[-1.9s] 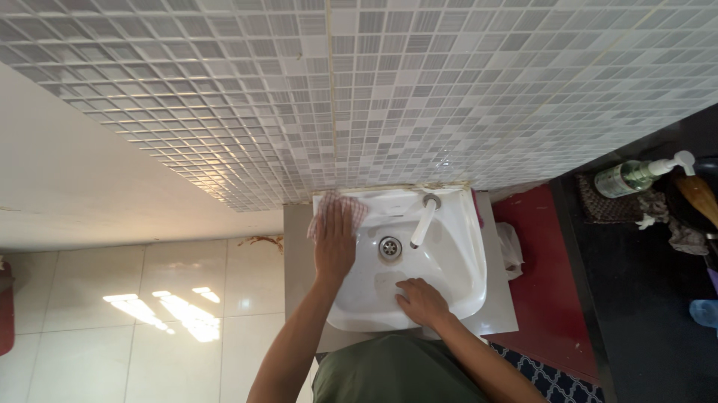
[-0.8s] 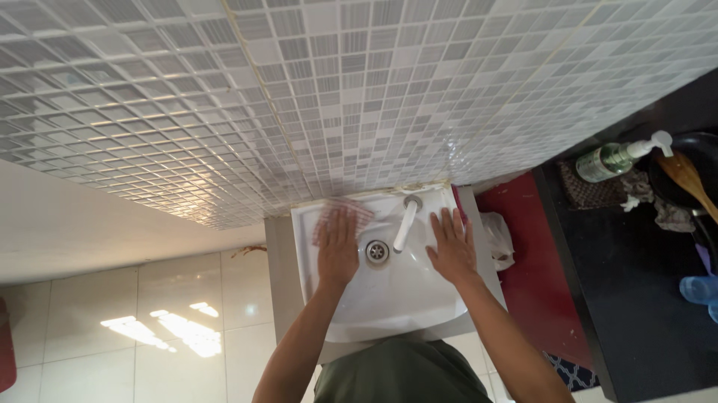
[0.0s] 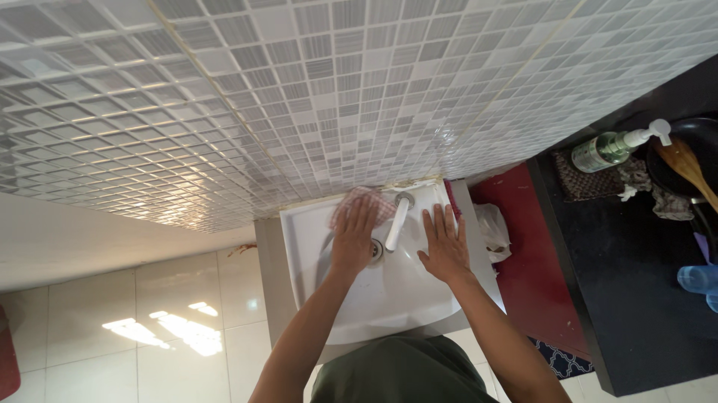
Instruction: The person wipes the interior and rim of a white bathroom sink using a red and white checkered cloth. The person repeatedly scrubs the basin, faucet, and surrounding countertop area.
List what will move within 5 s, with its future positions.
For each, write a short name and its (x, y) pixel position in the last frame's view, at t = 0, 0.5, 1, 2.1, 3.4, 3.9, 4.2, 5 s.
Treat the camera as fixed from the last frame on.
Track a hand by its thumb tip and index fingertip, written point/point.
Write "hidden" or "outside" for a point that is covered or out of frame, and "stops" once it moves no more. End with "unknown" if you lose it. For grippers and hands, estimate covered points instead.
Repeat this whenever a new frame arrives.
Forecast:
red and white checkered cloth: (362, 209) (357, 212) (352, 213) (331, 234) (327, 288) (324, 285) (324, 286) (331, 291)
left hand: (365, 238)/(373, 203) (353, 235)/(369, 207) (348, 234)/(368, 211) (342, 269)/(345, 238) (352, 316)/(333, 286) (316, 300)/(316, 281) (303, 283)/(286, 259) (308, 293)/(293, 266)
right hand: (420, 254)/(427, 211) (420, 254)/(427, 211) (422, 251)/(427, 210) (424, 247)/(427, 208) (422, 263)/(430, 226) (326, 290)/(335, 269) (326, 304)/(337, 271) (324, 317)/(324, 283)

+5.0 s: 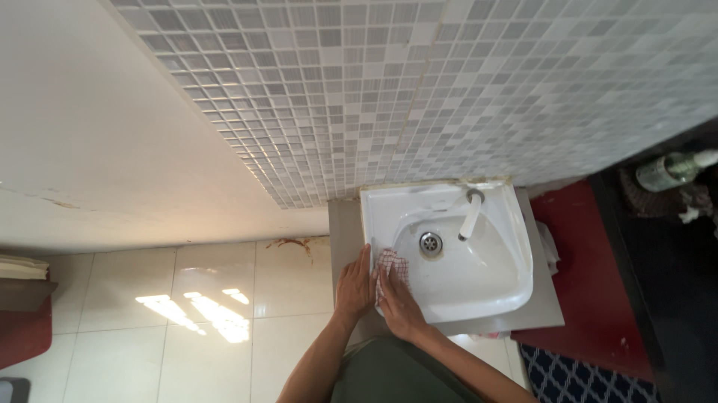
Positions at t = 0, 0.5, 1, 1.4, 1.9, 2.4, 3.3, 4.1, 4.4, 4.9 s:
red and white checkered cloth: (392, 275) (387, 211) (388, 236) (383, 209) (382, 204) (383, 209) (374, 214) (376, 231) (377, 235) (379, 246)
left hand: (376, 272)/(364, 245) (370, 273)/(361, 247) (367, 266)/(359, 244) (374, 233)/(367, 214) (384, 232)/(380, 214) (388, 216)/(366, 196) (378, 227)/(368, 202) (379, 242)/(367, 214) (381, 245)/(370, 219) (380, 261)/(371, 233)
right hand: (382, 300)/(385, 267) (374, 235)/(372, 205) (376, 266)/(375, 234) (371, 235)/(367, 204) (364, 233)/(367, 201) (389, 248)/(392, 217) (389, 230)/(398, 201) (395, 230)/(398, 203) stops

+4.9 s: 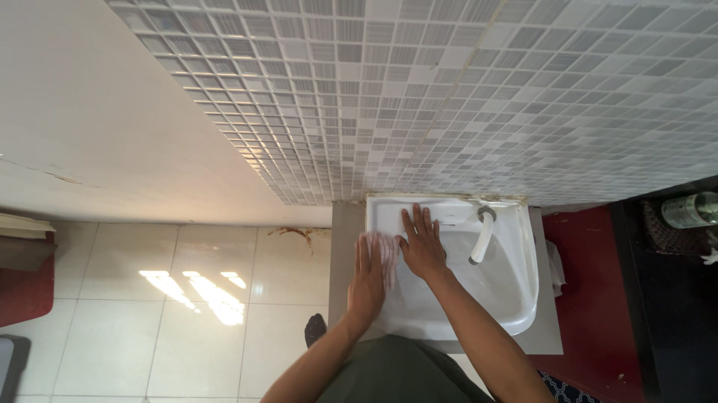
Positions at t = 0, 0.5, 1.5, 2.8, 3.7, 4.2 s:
red and white checkered cloth: (379, 255) (379, 216) (380, 253) (376, 229) (376, 235) (374, 236)
left hand: (378, 271)/(372, 241) (379, 224)/(374, 197) (376, 268)/(375, 238) (381, 238)/(376, 213) (380, 243)/(378, 217) (380, 243)/(377, 220)
right hand: (399, 238)/(405, 210) (417, 246)/(403, 211) (422, 248)/(405, 212) (407, 303)/(409, 283) (406, 305)/(407, 290) (405, 307)/(407, 294)

